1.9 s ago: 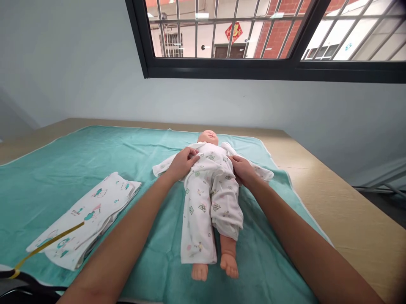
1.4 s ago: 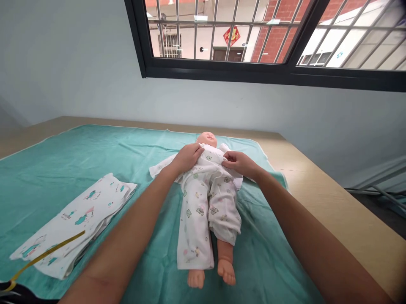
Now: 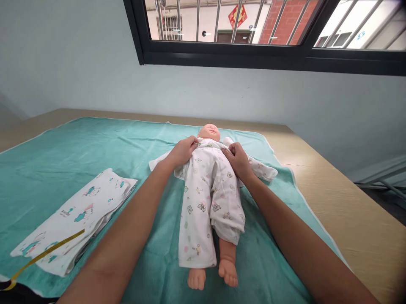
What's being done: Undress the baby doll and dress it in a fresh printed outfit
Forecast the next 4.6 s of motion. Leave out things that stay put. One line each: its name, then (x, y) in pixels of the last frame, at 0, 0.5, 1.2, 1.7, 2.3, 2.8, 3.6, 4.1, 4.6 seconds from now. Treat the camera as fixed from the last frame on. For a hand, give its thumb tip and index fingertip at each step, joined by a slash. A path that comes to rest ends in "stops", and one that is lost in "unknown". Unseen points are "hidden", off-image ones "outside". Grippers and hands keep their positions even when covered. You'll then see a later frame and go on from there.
white printed baby pants: (211, 197) (212, 201) (210, 209) (210, 209) (212, 203) (212, 205) (214, 218) (210, 211) (210, 216)
left hand: (197, 145)/(199, 147) (212, 166)/(198, 168) (195, 182)/(188, 189) (208, 266)/(207, 237) (213, 234)/(215, 235) (219, 250)/(221, 256) (208, 250)/(209, 222) (182, 267)/(187, 269) (171, 280)/(171, 298)
right hand: (223, 149)/(230, 153) (224, 153)/(224, 150) (211, 167)/(209, 154) (230, 230)/(236, 232) (239, 242)/(234, 237) (244, 251)/(241, 256) (233, 269)/(224, 234) (218, 287)/(205, 258) (238, 270)/(225, 255)

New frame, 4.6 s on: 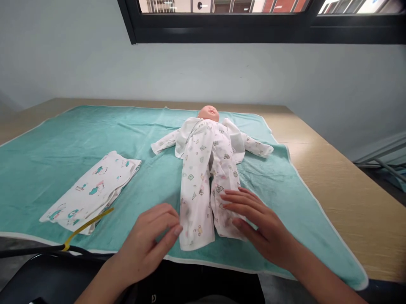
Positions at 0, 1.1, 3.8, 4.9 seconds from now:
left hand: (179, 226)/(180, 238) (196, 127)/(204, 123) (197, 145)/(198, 145) unknown
right hand: (234, 221)/(223, 209) (229, 128)/(226, 127) (225, 116)/(228, 127) (223, 124)/(223, 127)

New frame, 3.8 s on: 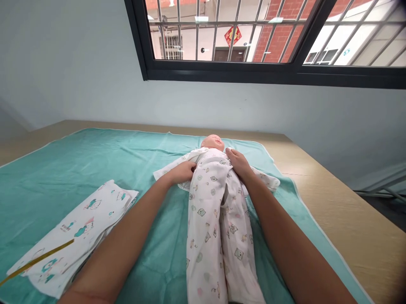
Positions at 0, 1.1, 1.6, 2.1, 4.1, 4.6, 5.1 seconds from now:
baby doll: (214, 179) (212, 177) (209, 178) (209, 179) (207, 172) stops
white printed baby pants: (219, 221) (211, 216) (207, 219) (206, 219) (202, 206) (201, 205) (202, 211)
right hand: (226, 148)/(229, 159) (225, 157)/(224, 159) (224, 154)/(227, 158) (230, 172)/(229, 171) (223, 173)/(229, 174) (223, 173)/(226, 172) (224, 175)/(223, 174)

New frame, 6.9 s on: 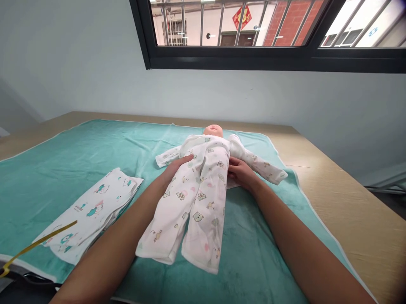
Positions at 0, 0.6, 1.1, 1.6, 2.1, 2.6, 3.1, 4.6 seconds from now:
white printed baby pants: (195, 198) (202, 198) (209, 199) (205, 198) (206, 199) (207, 202) (209, 205) (202, 212)
left hand: (195, 155)/(204, 158) (199, 160)/(206, 162) (195, 154)/(204, 159) (186, 153)/(193, 154) (199, 160)/(198, 156) unknown
right hand: (222, 166)/(220, 163) (222, 163)/(223, 163) (222, 162)/(222, 161) (224, 152)/(218, 154) (221, 155)/(216, 158) unknown

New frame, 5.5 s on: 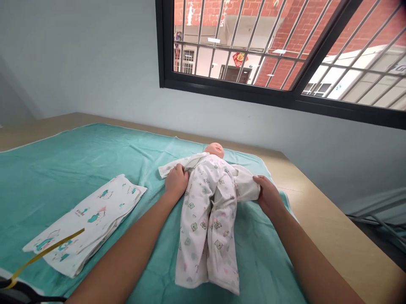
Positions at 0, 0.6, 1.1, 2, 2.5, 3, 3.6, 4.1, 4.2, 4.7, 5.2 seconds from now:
white printed baby shirt: (219, 169) (203, 166) (204, 168) (211, 171) (219, 169) (213, 173) (217, 174) (217, 174) (214, 175) (219, 176) (219, 176)
left hand: (186, 172)/(184, 171) (188, 167)/(188, 168) (189, 166)/(187, 169) (188, 159)/(189, 153) (219, 191)/(228, 193) (198, 190)/(201, 176) (188, 183)/(187, 189) (194, 187)/(190, 194) (197, 187)/(199, 185) (205, 187)/(211, 186) (213, 200)/(220, 190)
right hand: (254, 176)/(256, 180) (211, 189)/(203, 184) (230, 176)/(225, 173) (210, 189)/(214, 171) (223, 186)/(217, 174) (207, 154)/(211, 158) (216, 152)/(216, 157) (218, 152)/(219, 157) (216, 154)/(219, 156) (214, 157)/(212, 153) (210, 157)/(213, 161)

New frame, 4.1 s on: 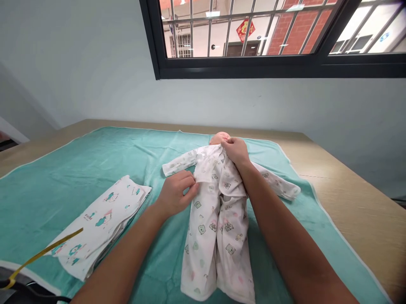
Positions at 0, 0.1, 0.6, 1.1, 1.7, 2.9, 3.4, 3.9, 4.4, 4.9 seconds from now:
left hand: (196, 185)/(192, 193) (200, 185)/(201, 183) (209, 185)/(215, 184) (219, 198)/(227, 187) (224, 199)/(226, 202) (168, 170)/(170, 158) (204, 177)/(211, 169) (212, 187)/(226, 177) (224, 198)/(230, 176) (215, 191)/(218, 193)
right hand: (223, 143)/(225, 148) (222, 145)/(225, 147) (219, 149)/(217, 144) (215, 149)/(218, 153) (225, 149)/(225, 147) (230, 197)/(224, 194) (230, 195)/(230, 193) (227, 196)/(224, 197) (231, 196)/(234, 196) (222, 193)/(229, 203)

